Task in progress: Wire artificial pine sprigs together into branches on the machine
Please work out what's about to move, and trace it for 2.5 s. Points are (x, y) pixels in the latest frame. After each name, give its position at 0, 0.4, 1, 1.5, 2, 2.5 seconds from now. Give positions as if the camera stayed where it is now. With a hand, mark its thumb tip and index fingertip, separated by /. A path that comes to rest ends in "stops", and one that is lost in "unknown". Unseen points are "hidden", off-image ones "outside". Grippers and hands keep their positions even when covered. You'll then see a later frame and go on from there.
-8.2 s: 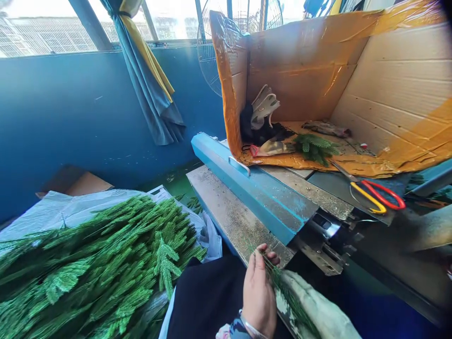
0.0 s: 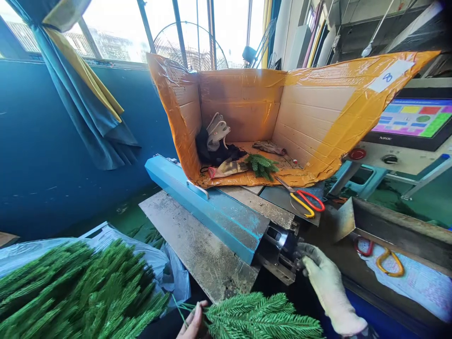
bunch of artificial pine sprigs: hidden (259, 323) outside outside outside outside
right hand: (303, 258)/(298, 246) (295, 271)/(291, 251) outside/(239, 317) outside outside unknown

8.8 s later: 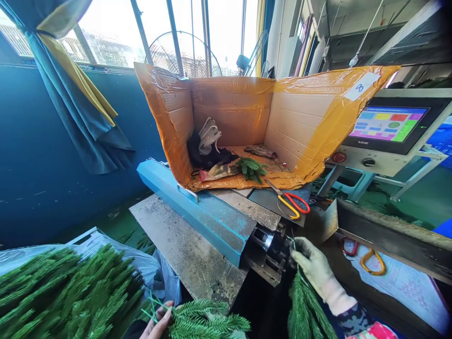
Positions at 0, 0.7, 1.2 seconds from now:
bunch of artificial pine sprigs: hidden (209, 323) (225, 329)

